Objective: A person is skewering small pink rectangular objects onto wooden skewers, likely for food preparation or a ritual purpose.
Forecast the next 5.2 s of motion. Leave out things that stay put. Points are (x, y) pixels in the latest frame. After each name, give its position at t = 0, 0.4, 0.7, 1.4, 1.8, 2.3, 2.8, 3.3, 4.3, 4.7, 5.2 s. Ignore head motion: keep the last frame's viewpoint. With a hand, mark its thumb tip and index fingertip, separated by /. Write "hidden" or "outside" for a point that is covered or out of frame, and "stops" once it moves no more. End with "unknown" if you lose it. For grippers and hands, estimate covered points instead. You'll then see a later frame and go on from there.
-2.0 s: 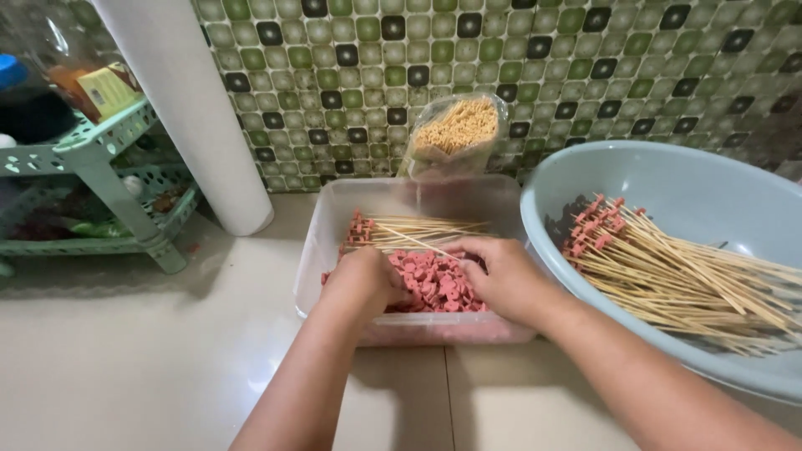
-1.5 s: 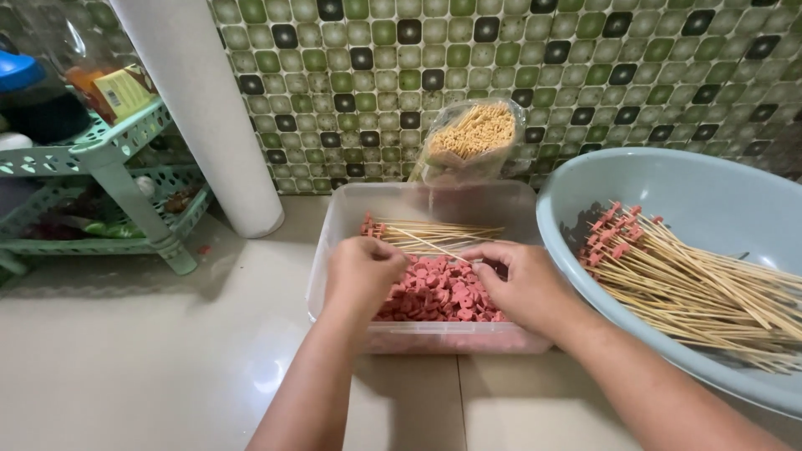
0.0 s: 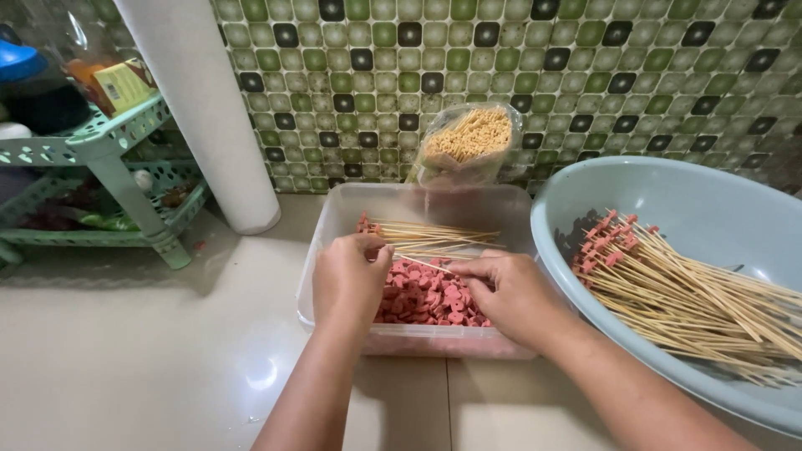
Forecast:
wooden skewer: hidden hidden hidden hidden hidden hidden hidden hidden hidden (481, 224) (495, 239)
left hand: (389, 252)/(388, 248) (391, 258)/(388, 251) (394, 262)/(394, 246) (380, 238)/(383, 243) (418, 198)/(402, 194) (446, 146)/(457, 155) (453, 146)/(446, 141) (452, 145)/(448, 151) (502, 226)/(513, 209) (510, 303)/(511, 309) (431, 282)/(426, 278)
right hand: (469, 281)/(447, 271) (467, 279)/(447, 269) (469, 280)/(449, 271) (426, 325)/(434, 316) (421, 335)/(437, 326) (421, 333)/(459, 335) (428, 295)/(463, 326) (433, 295)/(484, 325) (471, 270)/(473, 296) (503, 214)/(470, 241) (485, 245)/(486, 268)

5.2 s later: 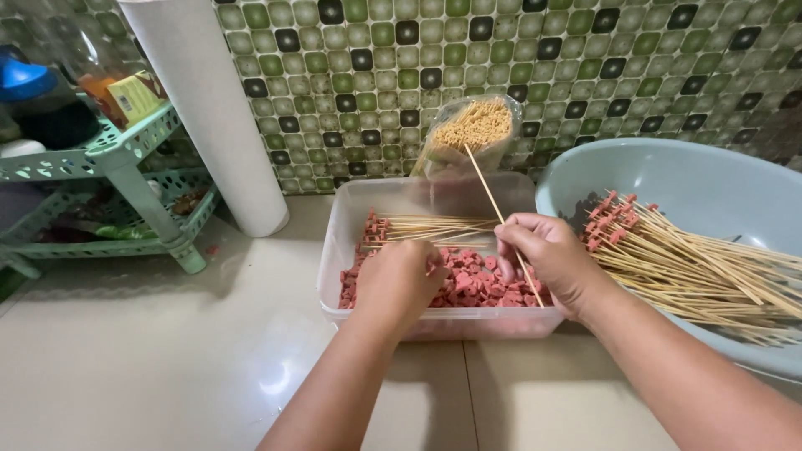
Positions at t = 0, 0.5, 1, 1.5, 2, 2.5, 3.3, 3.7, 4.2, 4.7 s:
wooden skewer: (504, 225) (498, 206) (450, 221) (444, 226) (437, 235) (433, 241) (436, 241) (443, 254) hidden hidden
small pink slice: hidden hidden hidden hidden (383, 235) (367, 221) (383, 224) hidden hidden hidden
left hand: (444, 272)/(438, 268) (445, 294)/(432, 283) (435, 297)/(430, 284) (436, 293)/(436, 279) (385, 234)/(373, 225) (371, 227)/(351, 212) (369, 242)/(369, 203) (413, 260)/(413, 243) (383, 227)/(376, 239) (454, 147)/(439, 124)
right hand: (495, 231)/(497, 254) (497, 215)/(493, 248) (481, 242)/(473, 261) (475, 245)/(467, 265) (480, 254)/(460, 241) (474, 266)/(454, 251) (478, 268)/(457, 253) (474, 272)/(456, 261) (464, 267)/(454, 258) (464, 268)/(467, 276)

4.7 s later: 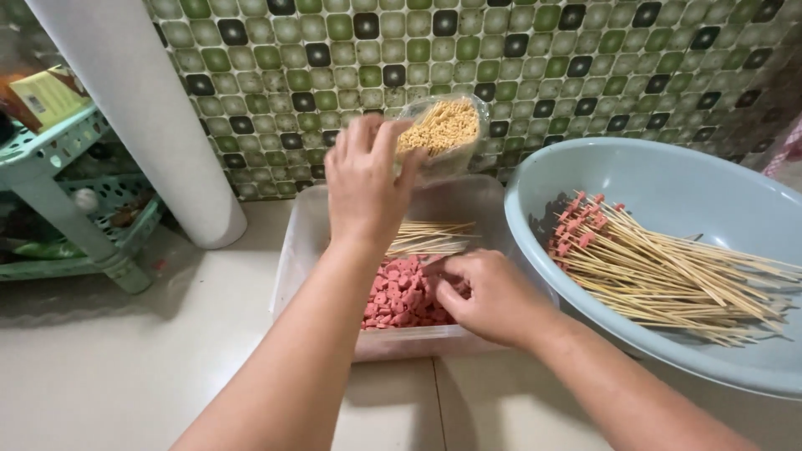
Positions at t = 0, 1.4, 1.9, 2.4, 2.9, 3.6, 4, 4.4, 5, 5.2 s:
wooden skewer: hidden hidden (434, 185) (455, 228) (479, 237) (415, 253) (416, 257) (417, 245) (400, 255) (398, 258)
left hand: (420, 152)/(403, 128) (444, 158)/(416, 114) (485, 238)/(484, 237) (481, 295)/(483, 291) (415, 286)/(413, 281) (384, 299)/(379, 301) (393, 299)/(387, 299) (387, 282)/(386, 278) (340, 255)/(335, 241) (332, 253)/(326, 242)
right hand: (434, 283)/(437, 290) (454, 266)/(438, 255) (474, 244)/(458, 251) (467, 219)/(447, 252) (471, 252)/(478, 277) (455, 269)/(441, 279) (465, 275)/(438, 274) (475, 271)/(437, 257) (465, 273)/(432, 261) (459, 276)/(429, 264)

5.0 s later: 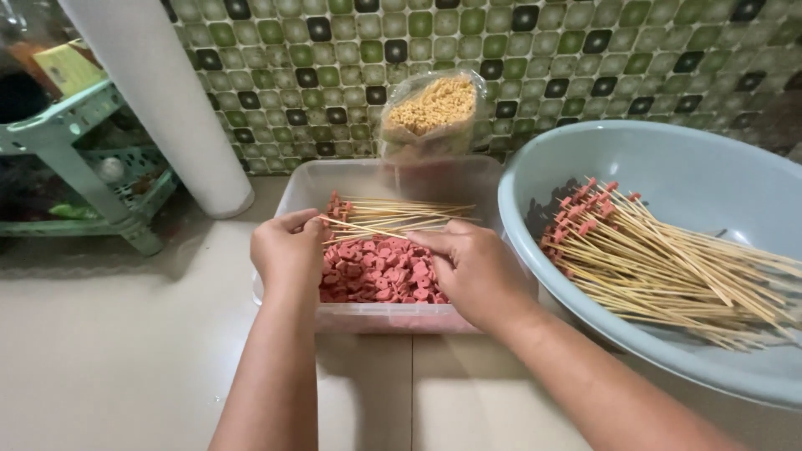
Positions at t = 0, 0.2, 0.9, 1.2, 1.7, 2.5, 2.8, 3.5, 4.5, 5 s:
left hand: (324, 228)/(321, 215) (317, 227)/(313, 215) (322, 229)/(318, 217) (330, 228)/(327, 220) (331, 229)/(335, 224) (343, 232)/(353, 230) (388, 127)/(381, 116) (410, 129)/(403, 128) (413, 127)/(428, 126) (471, 255)/(471, 272)
right hand: (440, 253)/(409, 239) (433, 255)/(404, 241) (437, 257)/(408, 242) (438, 258)/(409, 243) (440, 258)/(410, 244) (434, 250)/(420, 244) (433, 252)/(427, 260) (433, 252)/(429, 261) (440, 248)/(417, 262) (475, 181)/(435, 212)

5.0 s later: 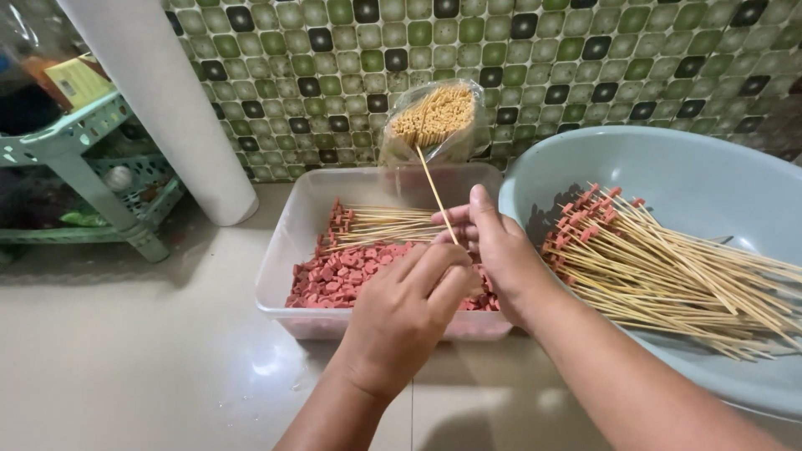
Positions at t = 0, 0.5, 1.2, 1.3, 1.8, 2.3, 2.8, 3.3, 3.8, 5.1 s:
wooden skewer: (440, 204) (453, 217) (419, 199) (417, 206) (399, 210) (389, 227) (381, 233) (382, 243) (383, 247) hidden
small pink slice: hidden hidden hidden hidden hidden (343, 224) (322, 217) (326, 222) hidden hidden
left hand: (466, 265)/(466, 283) (398, 273)/(390, 274) (395, 294)/(386, 290) (394, 289)/(382, 286) (382, 267)/(384, 256) (345, 228)/(343, 221) (314, 218)/(300, 206) (323, 226)/(311, 211) (335, 218)/(336, 222) (408, 142)/(384, 128)
right hand: (472, 191)/(433, 221) (447, 232)/(446, 254) (435, 227)/(426, 244) (433, 232)/(425, 249) (436, 239)/(422, 248) (432, 250)/(417, 247) (431, 260)/(409, 245) (432, 267)/(407, 255) (432, 267)/(408, 255) (430, 260)/(431, 263)

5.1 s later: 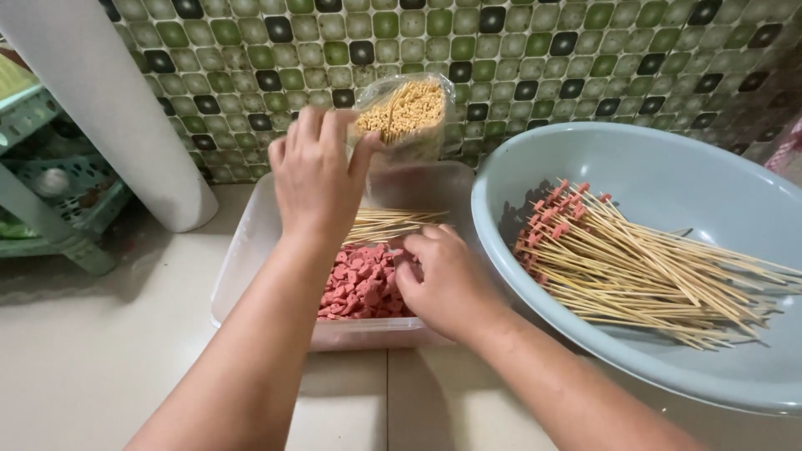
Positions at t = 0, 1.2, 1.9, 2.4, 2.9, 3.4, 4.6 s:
wooden skewer: hidden hidden hidden (291, 121) (370, 197) (366, 252) (371, 250)
left hand: (376, 140)/(349, 125) (406, 165)/(428, 151) (312, 42)/(336, 38) (173, 75)/(155, 55) (261, 223)/(256, 222) (305, 228)/(298, 228) (341, 292)/(341, 288)
right hand: (403, 264)/(403, 267) (410, 256)/(410, 250) (408, 255)/(421, 197) (409, 254)/(424, 196) (409, 256)/(440, 174) (395, 271)/(397, 260) (411, 263)/(394, 261)

